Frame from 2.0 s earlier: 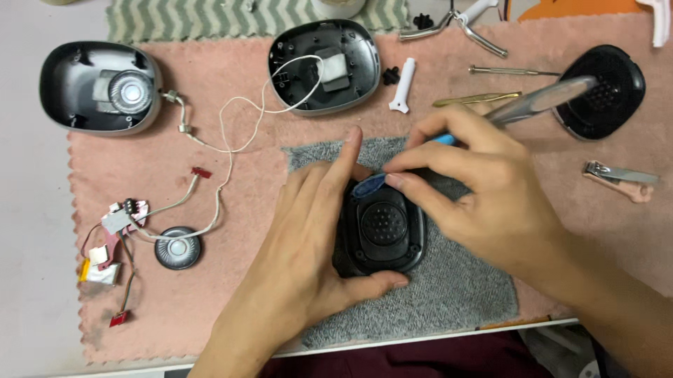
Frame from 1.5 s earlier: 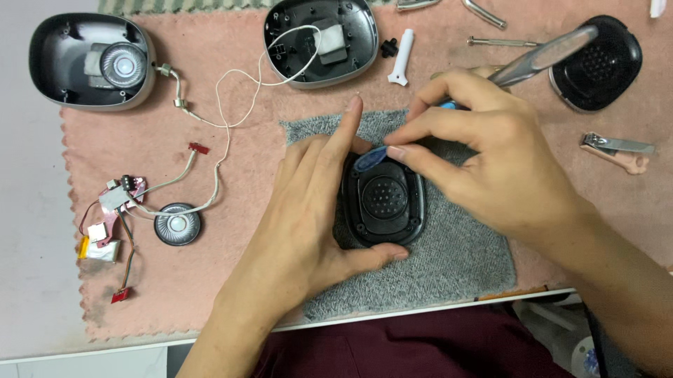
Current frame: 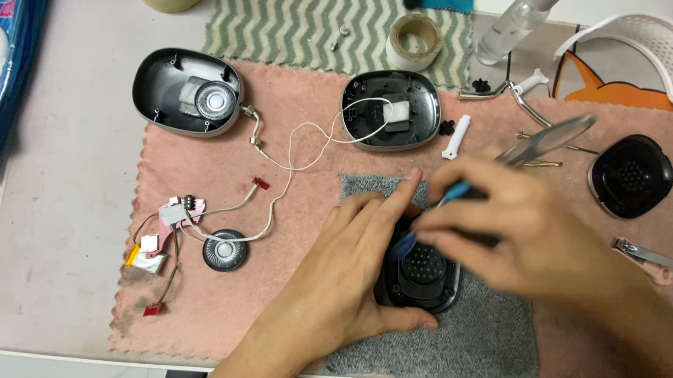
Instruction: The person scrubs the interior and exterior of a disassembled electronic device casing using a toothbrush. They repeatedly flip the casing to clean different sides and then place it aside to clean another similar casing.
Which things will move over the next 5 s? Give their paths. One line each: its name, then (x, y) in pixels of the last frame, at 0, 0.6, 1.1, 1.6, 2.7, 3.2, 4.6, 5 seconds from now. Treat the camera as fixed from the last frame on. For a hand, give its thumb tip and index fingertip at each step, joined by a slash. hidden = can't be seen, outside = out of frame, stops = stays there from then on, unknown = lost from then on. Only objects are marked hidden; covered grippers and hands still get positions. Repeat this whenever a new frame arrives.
blue and grey toothbrush: (490, 170) (484, 188) (546, 159) (573, 185) (618, 240) (634, 249) (560, 204) (534, 204)
black and silver perforated earcup plate: (421, 264) (424, 268) (426, 266) (428, 267) (423, 309) (467, 355) (434, 271) (436, 274)
left hand: (437, 332)/(409, 179) (438, 329)/(417, 181) (436, 328)/(418, 179) (437, 325)/(431, 190) outside/(366, 171) outside/(414, 211) (421, 331)/(420, 181) (422, 333)/(421, 184)
right hand: (425, 237)/(416, 228) (422, 255)/(414, 247) (465, 212)/(462, 200) (495, 241)/(483, 229) (564, 230)/(566, 209) (578, 238)/(575, 228) (476, 252)/(473, 236) (452, 259)/(451, 241)

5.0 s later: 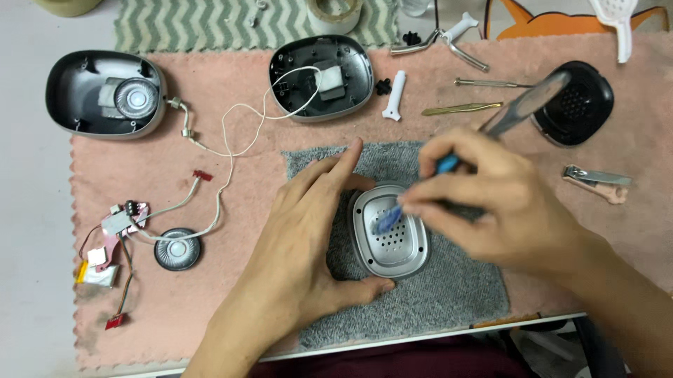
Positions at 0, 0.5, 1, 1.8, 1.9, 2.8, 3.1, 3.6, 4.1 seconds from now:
blue and grey toothbrush: (473, 144) (482, 157) (468, 167) (470, 154) (484, 155) (478, 166) (479, 154) (522, 149) (587, 140)
black and silver perforated earcup plate: (390, 231) (388, 231) (387, 232) (388, 235) (388, 238) (395, 237) (395, 234) (389, 238) (398, 249)
left hand: (389, 292)/(357, 144) (390, 295)/(358, 145) (386, 294)/(360, 151) (390, 293)/(370, 161) (390, 295)/(373, 169) (426, 300)/(392, 173) (426, 295)/(391, 173) (421, 294)/(391, 181) (412, 313)/(371, 161)
right hand: (406, 214)/(403, 197) (434, 228)/(419, 214) (420, 236)/(400, 227) (399, 203)/(400, 197) (419, 213)/(420, 207) (414, 228)/(407, 219) (413, 214)/(405, 203) (444, 210)/(438, 200) (499, 163)/(505, 152)

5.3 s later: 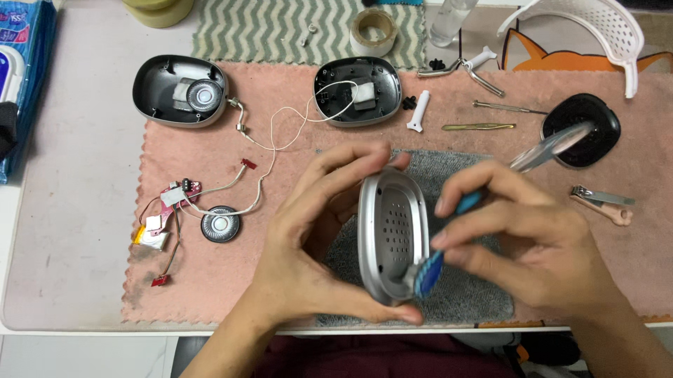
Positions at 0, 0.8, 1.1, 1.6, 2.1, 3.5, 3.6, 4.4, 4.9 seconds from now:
blue and grey toothbrush: (498, 183) (508, 168) (514, 146) (528, 145) (536, 136) (570, 179) (558, 178) (557, 160) (546, 187)
black and silver perforated earcup plate: (394, 237) (414, 252) (411, 251) (411, 249) (423, 238) (431, 226) (424, 226) (397, 226) (386, 230)
grey cloth: (414, 237) (414, 237) (414, 237) (414, 237) (414, 237) (414, 237) (414, 237) (411, 238) (389, 245)
left hand: (410, 326)/(384, 159) (425, 333)/(412, 173) (420, 325)/(415, 182) (423, 317)/(420, 183) (426, 304)/(401, 160) (441, 281)/(419, 159) (434, 280)/(410, 160) (407, 278)/(371, 157) (406, 285)/(360, 158)
right hand: (445, 253)/(436, 244) (453, 226)/(450, 217) (459, 194)/(454, 183) (457, 197)/(457, 187) (452, 186)/(451, 169) (501, 182)/(505, 150) (487, 179)/(494, 147) (489, 185)/(494, 185) (470, 247)/(469, 180)

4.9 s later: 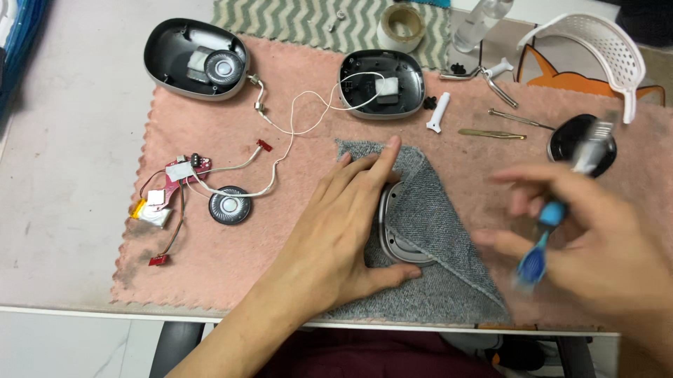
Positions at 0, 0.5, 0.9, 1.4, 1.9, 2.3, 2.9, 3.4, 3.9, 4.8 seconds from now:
blue and grey toothbrush: (564, 194) (533, 165) (508, 147) (495, 141) (500, 142) (501, 140) (516, 141) (555, 155) (500, 172) (499, 192)
black and silver perforated earcup plate: (408, 223) (411, 219) (412, 210) (412, 205) (412, 207) (412, 208) (416, 208) (417, 211) (412, 213) (406, 215)
grey cloth: (410, 237) (411, 231) (416, 215) (414, 206) (416, 208) (416, 208) (420, 217) (423, 220) (415, 223) (410, 223)
left hand: (418, 279)/(393, 146) (417, 276)/(392, 142) (412, 263)/(393, 141) (414, 256)/(393, 140) (413, 262)/(393, 139) (411, 264)/(392, 142) (413, 263)/(393, 141) (413, 265)/(397, 143) (411, 268)/(395, 141) (405, 273)/(394, 142)
right hand: (482, 247)/(487, 182) (486, 205)/(472, 189) (444, 175)/(441, 169) (433, 183)/(434, 172) (437, 175)/(437, 172) (437, 173)/(438, 173) (470, 191)/(459, 189) (495, 199)/(492, 185) (437, 203)/(437, 197) (440, 229)/(437, 225)

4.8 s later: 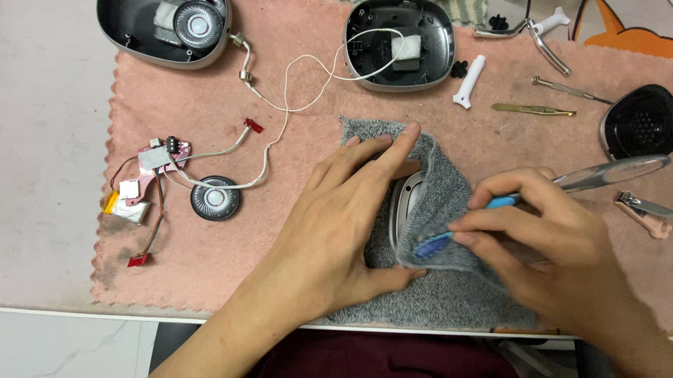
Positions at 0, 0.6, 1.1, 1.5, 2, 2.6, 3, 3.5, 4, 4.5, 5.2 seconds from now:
blue and grey toothbrush: (536, 192) (545, 181) (582, 164) (578, 160) (583, 143) (628, 136) (547, 152) (531, 146) (507, 176) (525, 210) (599, 186)
black and silver perforated earcup plate: (421, 218) (420, 218) (429, 219) (433, 218) (439, 216) (435, 215) (427, 217) (412, 228) (414, 222) (414, 218) (439, 215)
grey cloth: (425, 231) (425, 230) (427, 231) (432, 231) (425, 231) (420, 230) (414, 231) (406, 232) (410, 233) (414, 230) (424, 232)
left hand: (415, 280)/(411, 130) (415, 278)/(411, 131) (420, 281)/(414, 132) (422, 276)/(414, 131) (423, 274)/(418, 129) (425, 287)/(416, 131) (422, 284)/(407, 124) (416, 281)/(398, 125) (417, 283)/(400, 123) (413, 285)/(408, 128) (431, 275)/(418, 123)
right hand: (459, 230)/(455, 226) (466, 230)/(462, 224) (488, 200)/(494, 196) (497, 213)/(496, 202) (495, 180)/(499, 180) (538, 167)/(540, 156) (480, 167)/(484, 157) (448, 172)/(442, 162) (445, 219)/(435, 214) (489, 228)/(458, 234) (519, 228)/(511, 222)

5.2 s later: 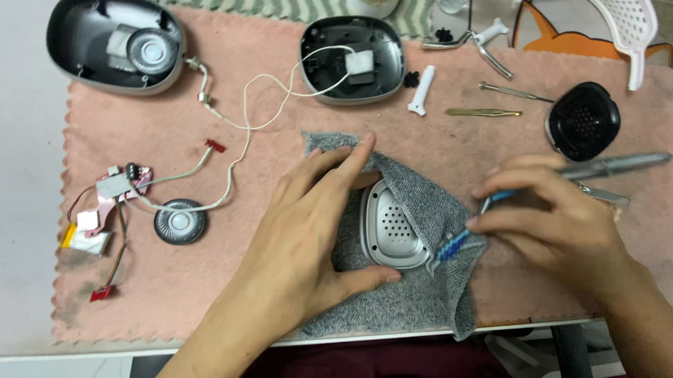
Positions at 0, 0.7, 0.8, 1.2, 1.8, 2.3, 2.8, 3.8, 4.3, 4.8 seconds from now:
blue and grey toothbrush: (542, 183) (495, 122) (492, 121) (601, 139) (597, 155) (583, 161) (470, 161) (502, 179) (499, 158) (525, 134)
black and silver perforated earcup plate: (396, 224) (399, 221) (397, 221) (400, 220) (425, 223) (409, 221) (385, 221) (376, 224) (380, 218) (381, 217)
left hand: (398, 282)/(366, 138) (399, 283)/(370, 138) (398, 282)/(369, 137) (397, 279)/(374, 144) (431, 287)/(415, 111) (383, 281)/(393, 134) (390, 280)/(344, 127) (382, 283)/(336, 130) (380, 280)/(340, 133) (380, 277)/(339, 130)
right hand: (478, 228)/(470, 223) (432, 156)/(433, 147) (427, 157)/(428, 147) (533, 161)/(536, 155) (550, 153)/(549, 143) (539, 163)/(531, 147) (421, 195)/(407, 186) (443, 217)/(425, 208) (440, 201)/(425, 201) (457, 166)/(449, 158)

